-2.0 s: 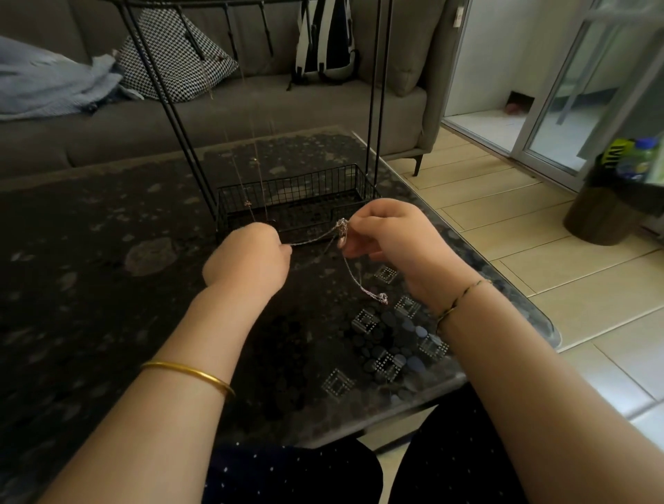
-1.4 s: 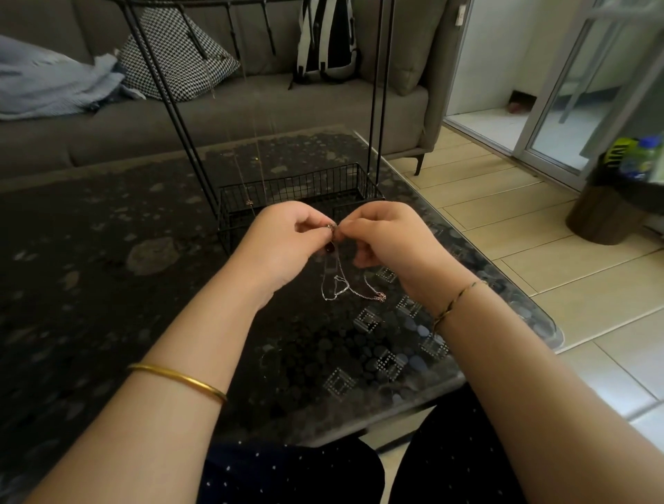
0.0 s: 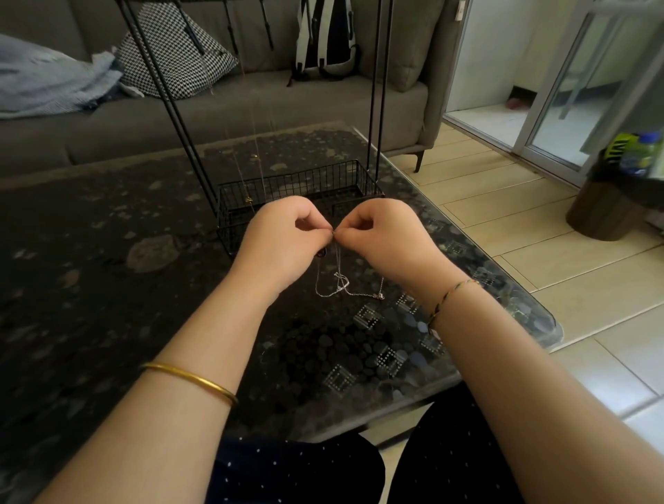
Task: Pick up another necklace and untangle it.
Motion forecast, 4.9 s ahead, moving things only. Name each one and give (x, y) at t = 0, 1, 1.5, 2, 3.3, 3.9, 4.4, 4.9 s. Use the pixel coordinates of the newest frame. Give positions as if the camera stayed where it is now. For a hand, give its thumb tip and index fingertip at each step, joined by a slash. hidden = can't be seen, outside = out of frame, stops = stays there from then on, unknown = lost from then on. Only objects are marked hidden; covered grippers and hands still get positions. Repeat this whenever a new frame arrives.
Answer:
left hand: (329, 228)/(334, 230) (325, 220)/(333, 221) (340, 219)/(349, 210) (333, 228)/(337, 229) (340, 232)/(340, 228) (338, 239)/(342, 232) (331, 231)/(338, 233) (336, 238)/(340, 239)
right hand: (336, 228)/(337, 237) (338, 226)/(336, 230) (343, 221)/(339, 223) (343, 223)/(336, 226) (346, 226)/(340, 228) (345, 229)/(342, 233) (342, 229)/(341, 238) (342, 235)/(339, 242)

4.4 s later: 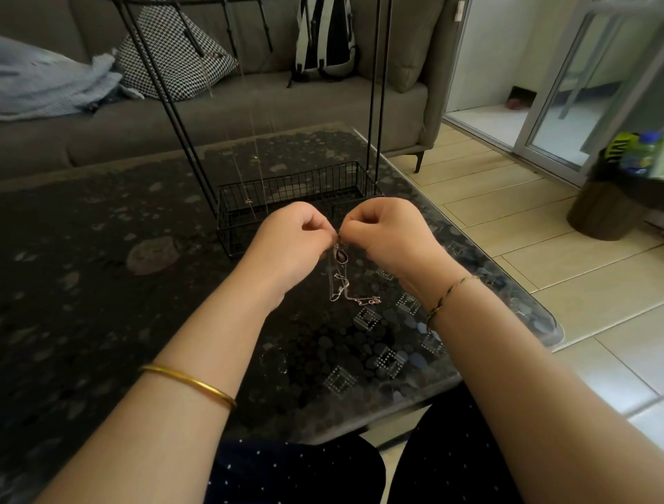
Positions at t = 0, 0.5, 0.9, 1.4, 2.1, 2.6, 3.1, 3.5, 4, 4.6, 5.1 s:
left hand: (331, 232)/(338, 235) (335, 239)/(340, 241) (325, 236)/(334, 242) (316, 225)/(326, 230) (323, 229)/(332, 238) (329, 228)/(336, 237) (321, 217)/(329, 223) (320, 218)/(326, 223) (331, 227)/(337, 223) (319, 214)/(321, 208) (305, 215)/(321, 228)
right hand: (342, 231)/(341, 239) (342, 237)/(339, 244) (337, 239)/(334, 245) (341, 244)/(334, 240) (354, 235)/(336, 242) (340, 233)/(337, 244) (340, 224)/(331, 232) (339, 221)/(333, 227) (347, 221)/(338, 228) (339, 219)/(332, 228) (344, 216)/(339, 231)

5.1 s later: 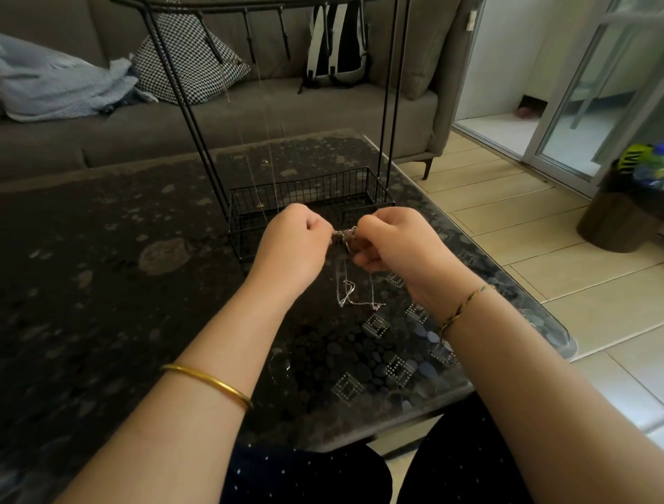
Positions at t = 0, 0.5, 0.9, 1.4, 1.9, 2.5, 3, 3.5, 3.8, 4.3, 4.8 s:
tangled silver necklace with pendant: (344, 256) (343, 255) (346, 254) (350, 250) (353, 251) (356, 257) (362, 255) (357, 244) (351, 269) (340, 249) (340, 243)
left hand: (317, 221)/(333, 234) (309, 231)/(321, 216) (326, 210)/(343, 233) (299, 200)/(326, 199) (290, 214)/(279, 167) (347, 252)/(344, 248) (288, 213)/(302, 219) (292, 224)/(303, 234) (366, 231)/(356, 221) (321, 211)/(331, 214) (325, 213)/(337, 208)
right hand: (356, 223)/(351, 237) (357, 223)/(356, 235) (359, 224)/(356, 236) (364, 227)/(358, 240) (370, 225)/(364, 232) (365, 217)/(363, 231) (393, 215)/(385, 217) (381, 215)/(372, 214) (365, 219)/(356, 223) (375, 219)/(362, 222) (342, 231)/(338, 230)

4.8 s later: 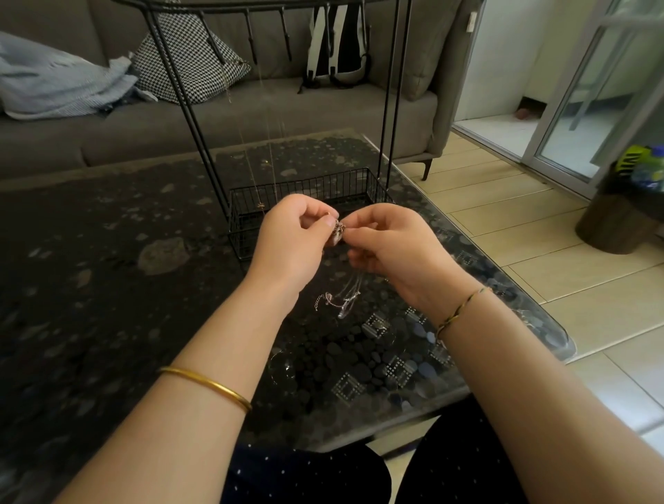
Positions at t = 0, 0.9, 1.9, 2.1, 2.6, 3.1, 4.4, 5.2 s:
tangled silver necklace with pendant: (340, 243) (348, 257) (340, 251) (346, 250) (335, 256) (344, 254) (349, 265) (342, 250)
left hand: (326, 214)/(338, 209) (340, 223)/(343, 220) (328, 224)/(324, 217) (333, 227)/(329, 215) (320, 228)/(322, 204) (334, 227)/(335, 205) (342, 246)/(349, 242) (330, 234)/(336, 230)
right hand: (343, 232)/(339, 230) (350, 222)/(349, 229) (347, 231)/(342, 232) (354, 221)/(350, 223) (346, 231)/(344, 236) (345, 232)/(331, 233) (347, 239)/(346, 235) (347, 229)/(339, 230)

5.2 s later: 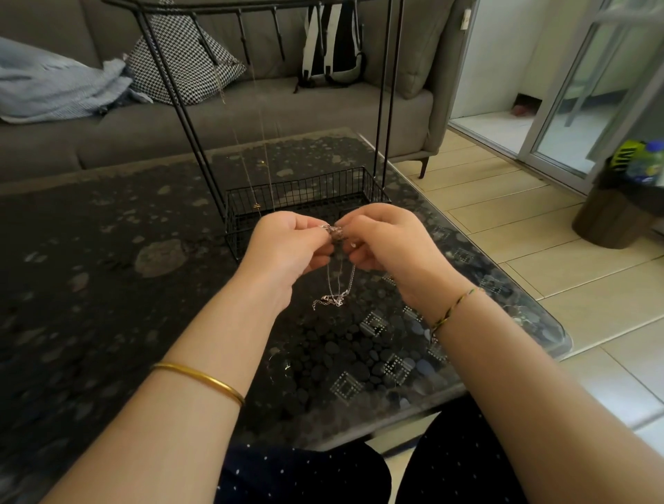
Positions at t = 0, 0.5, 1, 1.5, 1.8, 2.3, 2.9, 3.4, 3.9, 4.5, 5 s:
tangled silver necklace with pendant: (338, 249) (342, 249) (335, 246) (353, 239) (353, 239) (372, 228) (357, 227) (342, 243) (343, 280) (335, 238) (332, 240)
left hand: (326, 234)/(332, 230) (328, 234)/(337, 221) (313, 225)/(321, 208) (303, 230)/(323, 222) (305, 223)/(314, 204) (312, 208)/(325, 242) (279, 221)/(242, 240) (304, 253)/(289, 263) (353, 254)/(361, 244) (327, 223)/(335, 223) (318, 216)/(328, 214)
right hand: (343, 228)/(335, 230) (350, 224)/(334, 228) (340, 226)/(337, 230) (369, 218)/(364, 219) (369, 220)/(365, 221) (391, 208)/(385, 210) (391, 219)/(390, 222) (373, 213)/(371, 216) (354, 216)/(349, 223) (350, 240)/(355, 229) (331, 249)/(333, 235)

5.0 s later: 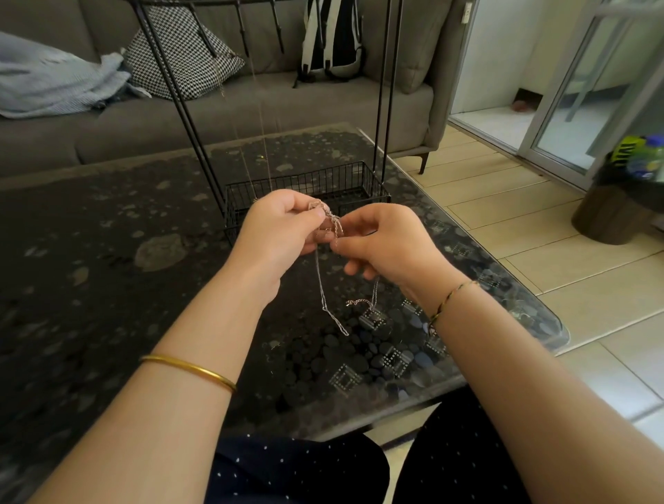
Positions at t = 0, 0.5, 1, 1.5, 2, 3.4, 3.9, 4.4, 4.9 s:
tangled silver necklace with pendant: (331, 234) (330, 232) (331, 251) (340, 250) (338, 254) (347, 261) (343, 254) (348, 255) (338, 259)
left hand: (317, 210)/(327, 208) (319, 213)/(325, 211) (327, 216)/(327, 214) (332, 221)/(336, 216) (329, 220)/(339, 222) (345, 240)/(347, 229) (337, 228)/(339, 218) (335, 229)/(348, 222) (330, 232)/(340, 221)
right hand: (330, 243)/(332, 229) (343, 231)/(342, 233) (329, 223)/(333, 224) (345, 223)/(341, 224) (342, 228)/(339, 229) (361, 214)/(360, 216) (350, 222)/(340, 228) (367, 219)/(352, 213) (368, 239)/(358, 225)

